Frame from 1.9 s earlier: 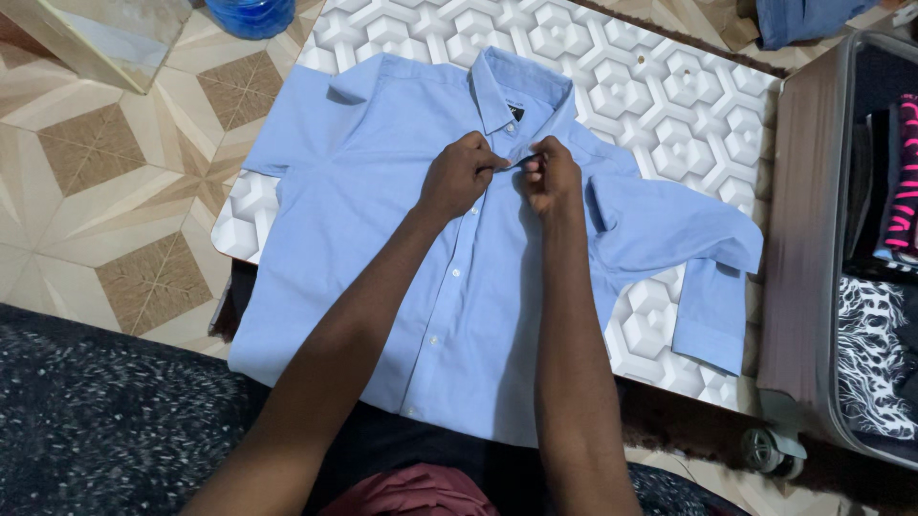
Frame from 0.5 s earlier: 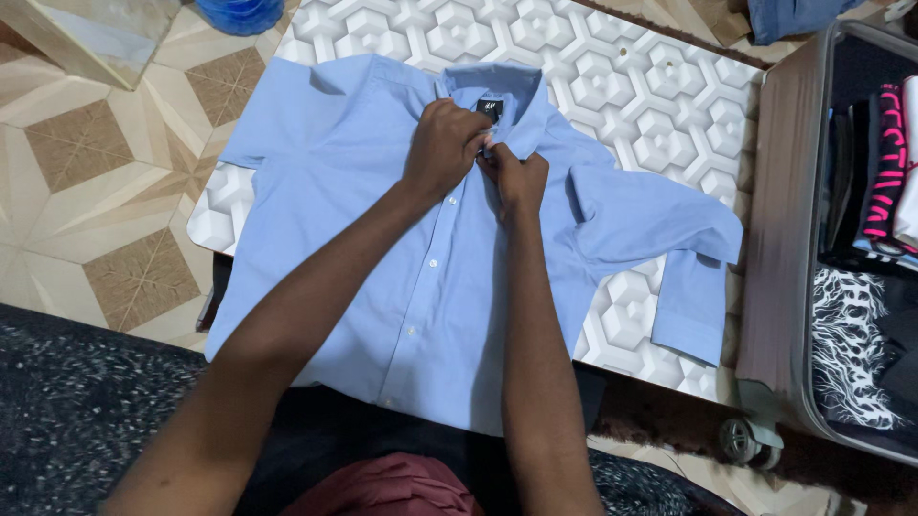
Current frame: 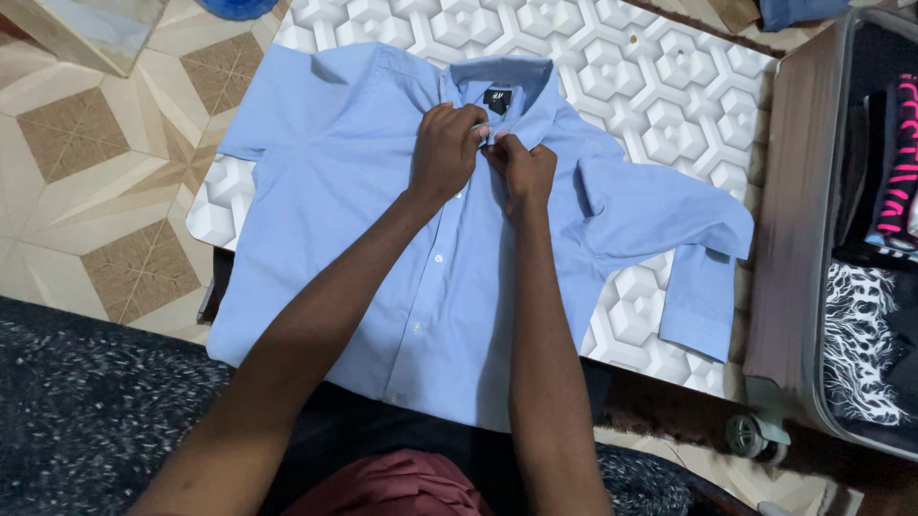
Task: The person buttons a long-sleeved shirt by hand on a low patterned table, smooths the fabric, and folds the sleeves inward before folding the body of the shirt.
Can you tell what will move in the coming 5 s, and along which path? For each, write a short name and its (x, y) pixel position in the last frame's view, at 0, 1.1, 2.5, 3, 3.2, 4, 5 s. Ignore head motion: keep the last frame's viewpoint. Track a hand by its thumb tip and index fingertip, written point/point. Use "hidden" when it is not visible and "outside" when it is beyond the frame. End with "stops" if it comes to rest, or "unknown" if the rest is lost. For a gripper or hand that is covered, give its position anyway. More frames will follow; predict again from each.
light blue long-sleeved shirt: (442, 241) (445, 238) (445, 242) (447, 244) (448, 242) (453, 223) (447, 196)
left hand: (486, 124)/(482, 124) (486, 128)/(487, 127) (481, 138)/(488, 139) (480, 134)/(482, 145) (484, 137)/(486, 143) (401, 114)/(374, 69) (419, 74)/(408, 45)
right hand: (502, 135)/(496, 145) (494, 134)/(493, 137) (494, 142)/(494, 139) (493, 146)/(494, 142) (487, 146)/(493, 140) (512, 169)/(544, 130) (516, 201)/(541, 178)

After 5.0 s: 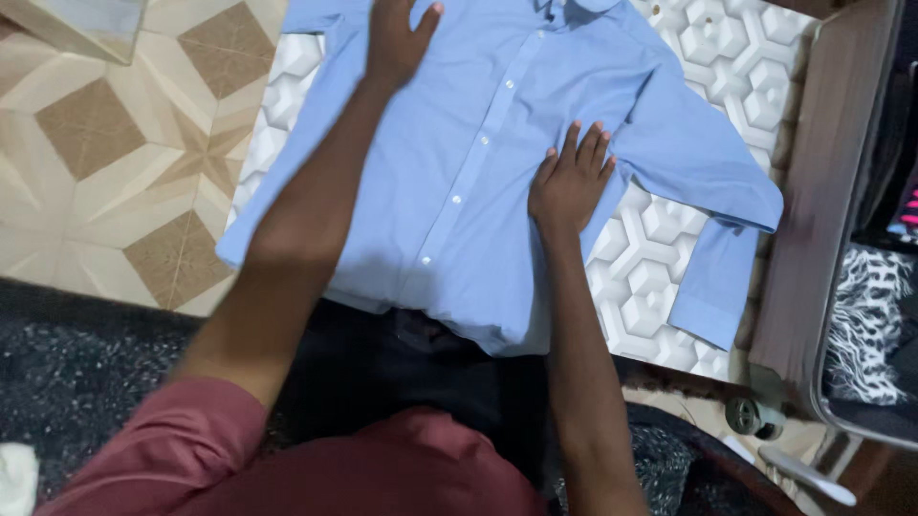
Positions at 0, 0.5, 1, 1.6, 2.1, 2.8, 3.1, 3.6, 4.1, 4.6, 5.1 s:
light blue long-sleeved shirt: (480, 151) (493, 155) (528, 169) (485, 153) (487, 160) (504, 229) (573, 276) (479, 112) (502, 138) (541, 174) (509, 175)
left hand: (444, 15)/outside (515, 312)/(537, 325) (462, 333)/(475, 320) (330, 200)/(295, 170) (409, 184)/(438, 172) (320, 243)/(350, 191) (257, 205)/(321, 145) (409, 159)/(386, 126) (440, 308)/(443, 276) (413, 273)/(399, 222) (344, 163)/(334, 140)
right hand: (553, 152)/(579, 125) (591, 111)/(595, 114) (670, 172)/(658, 158) (624, 215)/(612, 195) (615, 215)/(614, 186) (691, 315)/(693, 263) (849, 307)/(822, 248) (497, 195)/(566, 158) (616, 217)/(631, 174) (566, 279)/(586, 255) (552, 279)/(551, 272)

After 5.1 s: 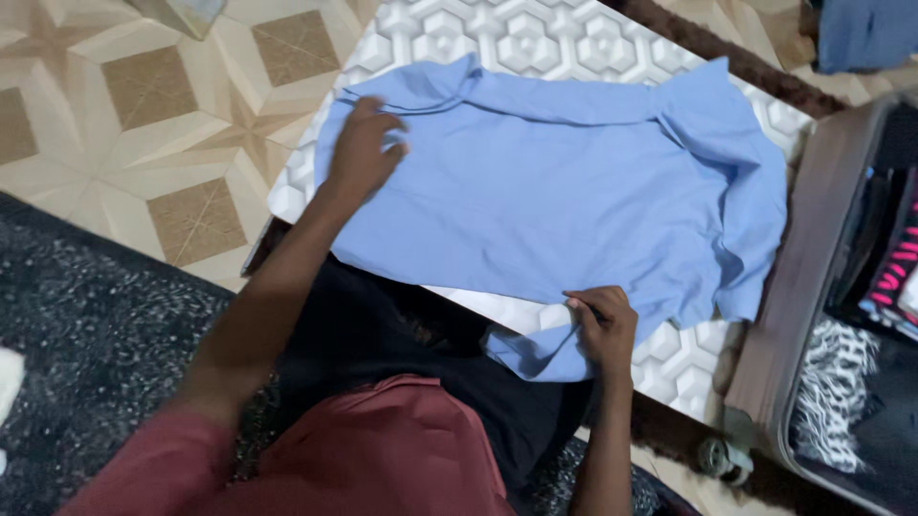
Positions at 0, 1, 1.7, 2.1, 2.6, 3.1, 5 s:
light blue long-sleeved shirt: (552, 193) (550, 172) (546, 170) (532, 172) (543, 182) (552, 185) (558, 199)
left hand: (406, 153)/(403, 131) (450, 240)/(436, 179) (410, 193)/(383, 146) (389, 181)/(370, 136) (569, 362)/(592, 328) (561, 351)/(565, 350) (466, 228)/(465, 223)
right hand: (572, 298)/(571, 291) (571, 290)/(574, 282) (558, 294)/(566, 281) (642, 305)/(660, 299) (681, 317)/(679, 327) (689, 330)/(688, 329) (665, 12)/outside

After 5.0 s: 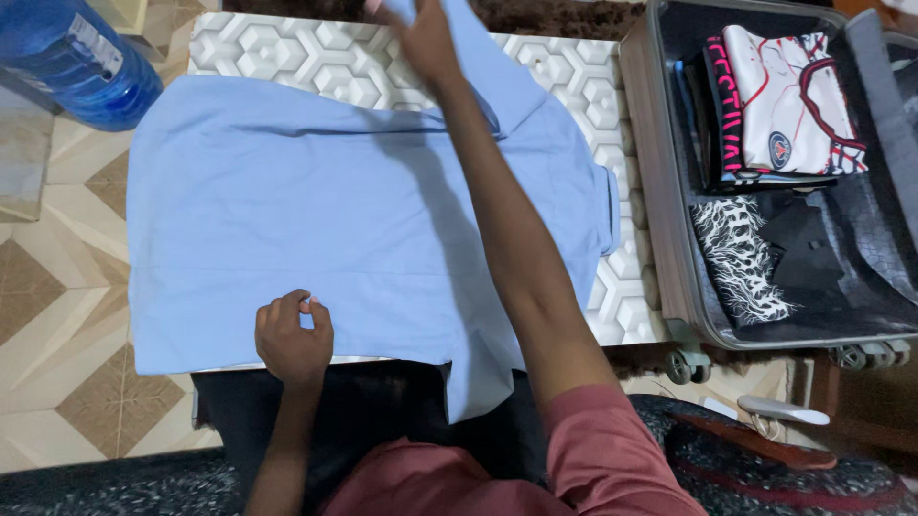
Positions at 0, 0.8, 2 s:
right hand: (360, 29)/outside (424, 103)/(445, 50) (510, 165)/(538, 145)

